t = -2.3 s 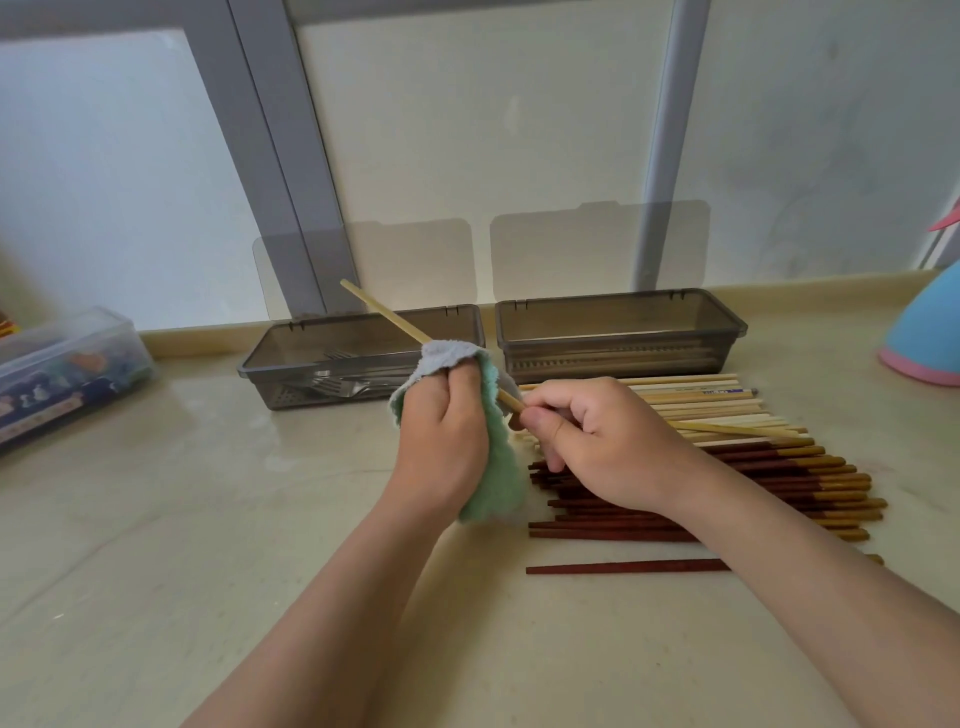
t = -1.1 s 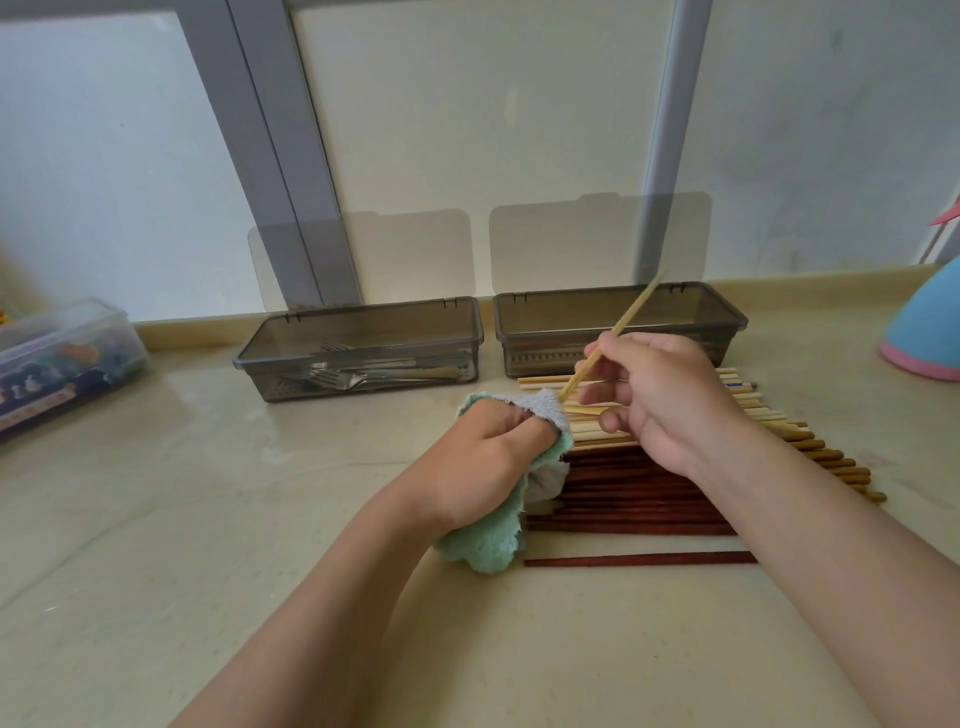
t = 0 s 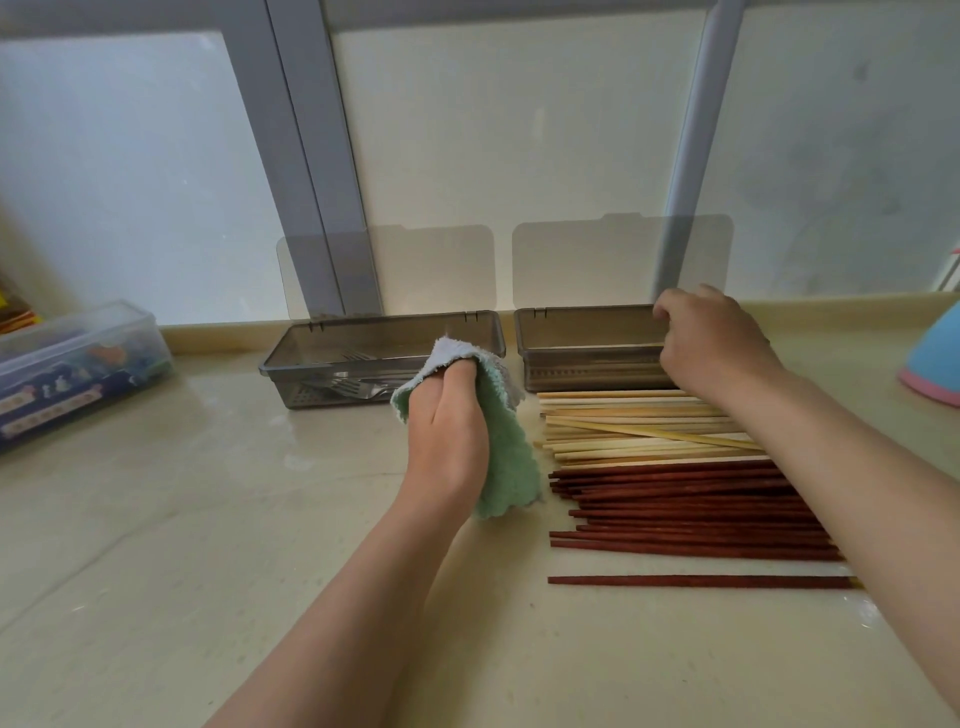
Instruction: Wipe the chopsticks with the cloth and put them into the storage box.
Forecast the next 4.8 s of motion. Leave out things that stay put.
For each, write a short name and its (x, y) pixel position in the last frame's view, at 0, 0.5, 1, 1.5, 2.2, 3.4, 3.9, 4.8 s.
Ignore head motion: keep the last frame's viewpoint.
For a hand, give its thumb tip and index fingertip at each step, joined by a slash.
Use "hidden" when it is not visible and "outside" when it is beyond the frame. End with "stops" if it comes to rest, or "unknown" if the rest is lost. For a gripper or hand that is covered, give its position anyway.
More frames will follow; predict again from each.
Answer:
green and grey cloth: (492, 425) (496, 429) (506, 431) (507, 428) (476, 420) (532, 494) (519, 475) (490, 436)
yellow bamboo chopstick: (667, 434) (695, 441) (652, 409) (608, 427) (542, 403) (646, 403) (747, 252) hidden
left hand: (459, 361)/(478, 392) (470, 367)/(505, 396) (482, 371)/(505, 403) (476, 356)/(520, 391) (438, 353)/(484, 371) (578, 442)/(551, 469) (552, 417)/(535, 459) (481, 378)/(499, 404)
right hand: (681, 331)/(660, 315) (635, 424)/(634, 438) (587, 393)/(578, 413) (544, 414)/(547, 435) (555, 417)/(548, 450) (582, 382)/(575, 407) (704, 266)/(693, 271) (624, 399)/(608, 405)

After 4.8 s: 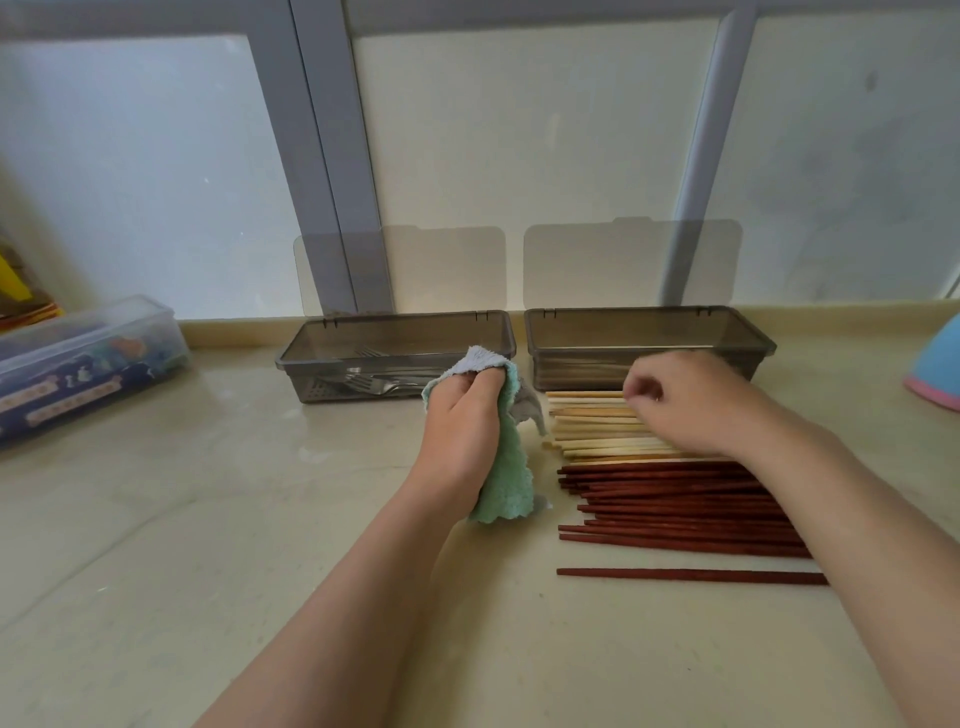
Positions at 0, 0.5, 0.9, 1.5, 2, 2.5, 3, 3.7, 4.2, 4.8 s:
green and grey cloth: (502, 432) (506, 439) (512, 440) (503, 423) (514, 420) (486, 411) (509, 420) (548, 476) (546, 470) (529, 443)
pale cream chopstick: hidden (667, 444) (670, 442) (679, 395) (599, 420) (533, 390) (479, 356) (585, 383) (623, 371) (673, 327)
left hand: (495, 375)/(512, 401) (497, 378)/(508, 410) (502, 381)/(516, 418) (479, 365)/(496, 392) (496, 353)/(530, 393) (454, 342)/(504, 362) (478, 347)/(529, 376) (583, 429)/(564, 464) (578, 417)/(553, 459) (529, 382)/(532, 430)
right hand: (633, 399)/(618, 405) (623, 423)/(628, 433) (616, 442)/(604, 446) (630, 370)/(618, 381) (569, 395)/(557, 407) (572, 400)/(559, 422) (562, 418)/(559, 448) (587, 370)/(566, 386) (655, 345)/(640, 339) (666, 322)/(651, 326)

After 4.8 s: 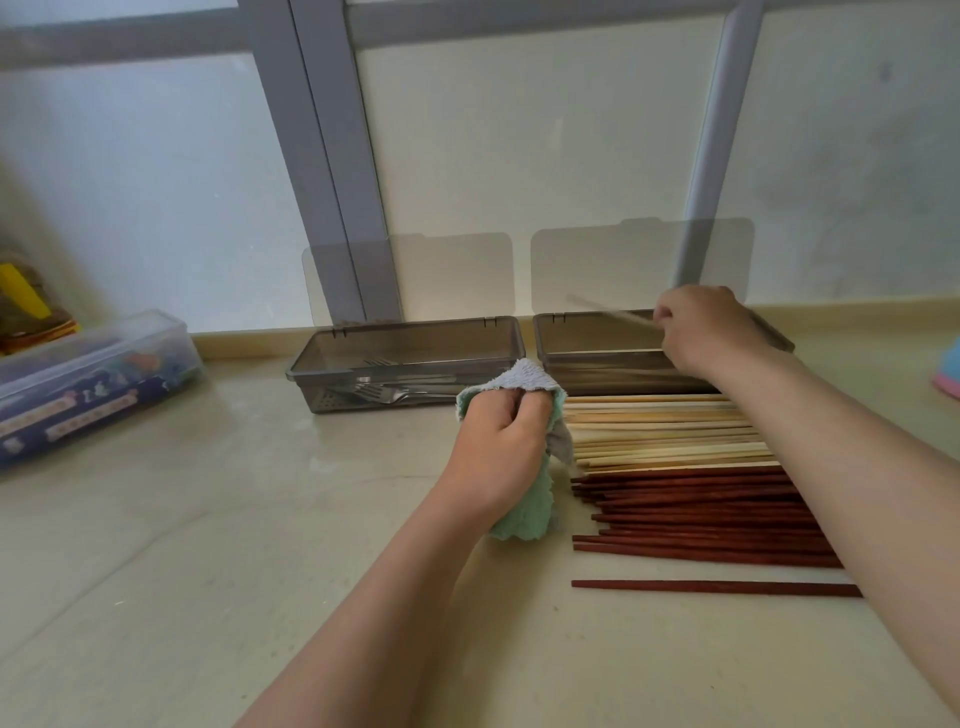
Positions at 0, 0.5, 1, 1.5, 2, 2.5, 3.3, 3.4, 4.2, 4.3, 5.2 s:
green and grey cloth: (537, 450) (518, 444) (516, 440) (522, 434) (529, 441) (540, 452) (555, 489) (553, 486) (543, 473) (544, 467) (522, 446)
tan wooden chopstick: hidden hidden (685, 405) (614, 427) (532, 401) (480, 354) (734, 299) (771, 261) hidden hidden hidden
left hand: (536, 388)/(540, 438) (511, 381)/(537, 409) (503, 380)/(529, 399) (507, 372)/(534, 398) (503, 374)/(549, 405) (514, 381)/(543, 419) (584, 444)/(566, 483) (572, 435)/(552, 474) (552, 414)/(551, 455) (546, 409)/(545, 449) (509, 385)/(534, 417)
right hand: (676, 324)/(660, 328) (640, 430)/(627, 431) (640, 385)/(638, 398) (575, 410)/(548, 403) (560, 414)/(556, 447) (553, 427)/(564, 463) (720, 302)/(696, 310) (733, 285)/(708, 289) (704, 352)/(681, 348) (686, 397)/(661, 393) (656, 386)/(636, 392)

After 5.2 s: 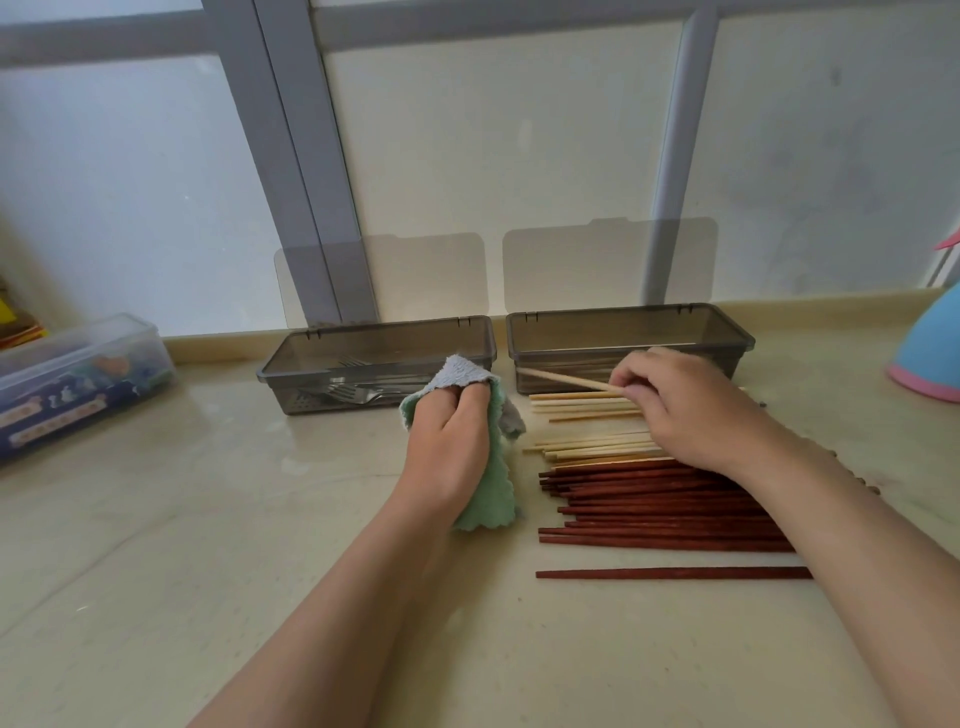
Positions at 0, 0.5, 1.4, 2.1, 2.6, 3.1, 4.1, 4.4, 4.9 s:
green and grey cloth: (490, 441) (480, 431) (498, 443) (506, 446) (529, 497) (516, 464) (492, 441) stops
pale wooden chopstick: (642, 393) (578, 415) (478, 389) (472, 352) (584, 391) (644, 351) (639, 340) (615, 348) (615, 348)
left hand: (477, 381)/(503, 413) (453, 365)/(476, 400) (466, 374)/(513, 405) (496, 378)/(509, 430) (572, 437)/(537, 476) (534, 404)/(525, 468) (472, 382)/(502, 392) (473, 378)/(505, 387) (477, 383)/(500, 401)
right hand: (622, 381)/(603, 387) (565, 405)/(546, 411) (536, 418)/(536, 453) (533, 395)/(539, 425) (589, 360)/(573, 378) (643, 337)/(621, 348) (645, 324)/(622, 323) (668, 345)/(641, 336) (637, 424)/(626, 431)

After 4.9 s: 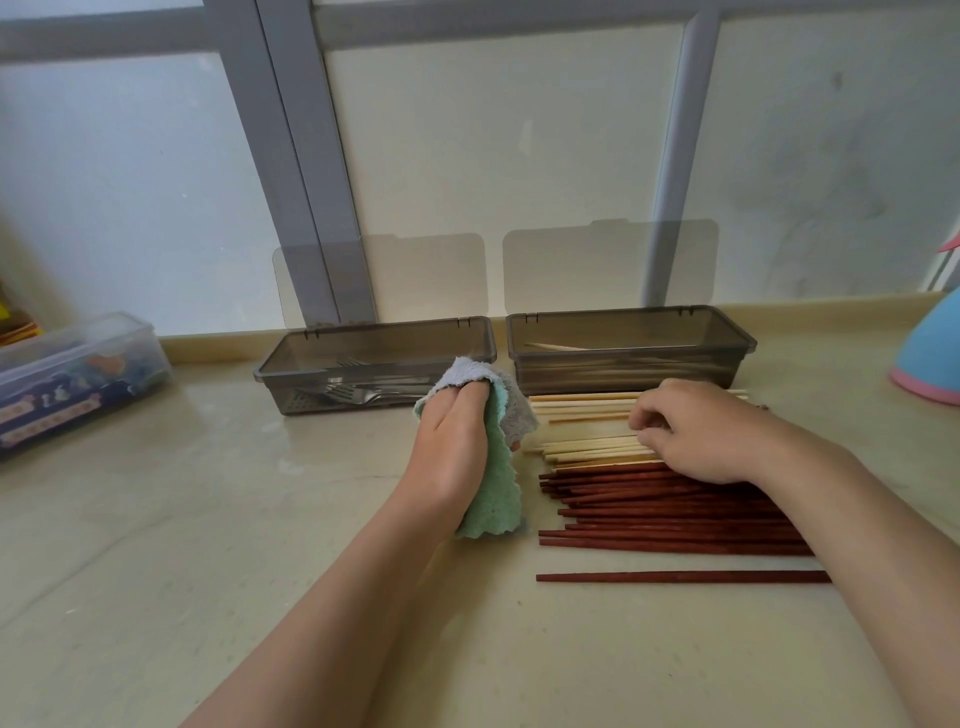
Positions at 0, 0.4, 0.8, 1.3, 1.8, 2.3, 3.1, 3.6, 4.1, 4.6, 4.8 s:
green and grey cloth: (494, 446) (489, 444) (488, 443) (463, 424) (500, 443) (511, 449) (523, 494) (519, 479) (504, 442) (498, 437) (496, 438)
light bamboo chopstick: hidden (658, 423) (629, 393) (543, 418) (505, 410) (458, 365) (564, 388) (594, 385) (605, 304) (617, 330) hidden
left hand: (477, 383)/(500, 402) (470, 381)/(487, 406) (464, 379)/(486, 401) (422, 358)/(462, 383) (468, 375)/(515, 409) (483, 377)/(513, 421) (556, 435)/(538, 467) (548, 420)/(529, 464) (492, 377)/(501, 431) (481, 373)/(489, 426) (479, 374)/(488, 421)
right hand: (638, 427)/(627, 433) (642, 425)/(631, 438) (613, 378)/(602, 391) (549, 410)/(520, 415) (525, 423)/(528, 456) (528, 428)/(541, 463) (558, 382)/(550, 407) (616, 368)/(600, 373) (611, 298)/(593, 306) (637, 326)/(612, 321) (649, 329)/(622, 310)

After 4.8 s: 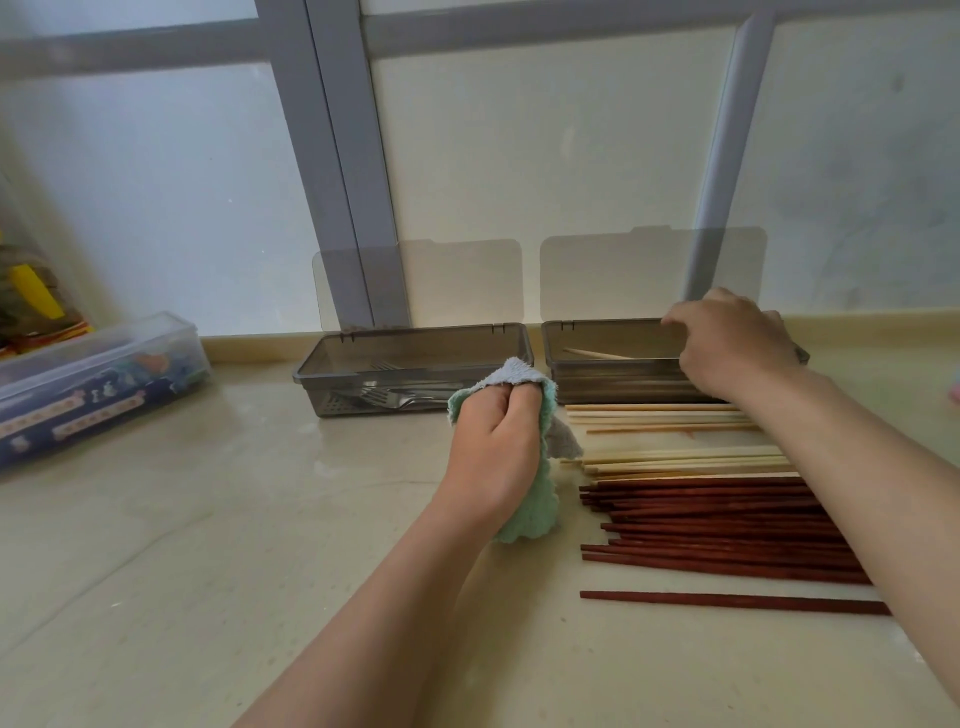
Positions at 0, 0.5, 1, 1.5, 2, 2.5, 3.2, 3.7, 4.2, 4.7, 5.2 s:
green and grey cloth: (540, 447) (541, 455) (536, 452) (527, 439) (544, 447) (549, 448) (561, 462) (551, 456) (570, 509) (573, 503) (562, 465)
pale cream chopstick: hidden hidden (699, 424) (636, 427) (597, 445) (595, 456) (523, 390) (505, 369) (611, 402) (645, 403) (687, 368)
left hand: (523, 382)/(533, 430) (527, 387)/(534, 432) (517, 385)/(530, 426) (501, 362)/(526, 408) (507, 367)/(539, 417) (525, 369)/(554, 424) (529, 380)/(573, 424) (532, 378)/(571, 426) (602, 445)/(586, 492) (611, 448)/(583, 491) (564, 401)/(543, 459)
right hand: (694, 339)/(665, 319) (674, 445)/(664, 457) (673, 412)/(666, 426) (619, 412)/(599, 433) (583, 428)/(577, 449) (577, 431)/(576, 453) (575, 433)/(576, 470) (582, 444)/(597, 488) (612, 391)/(606, 418) (665, 372)/(653, 382) (689, 357)/(660, 366)

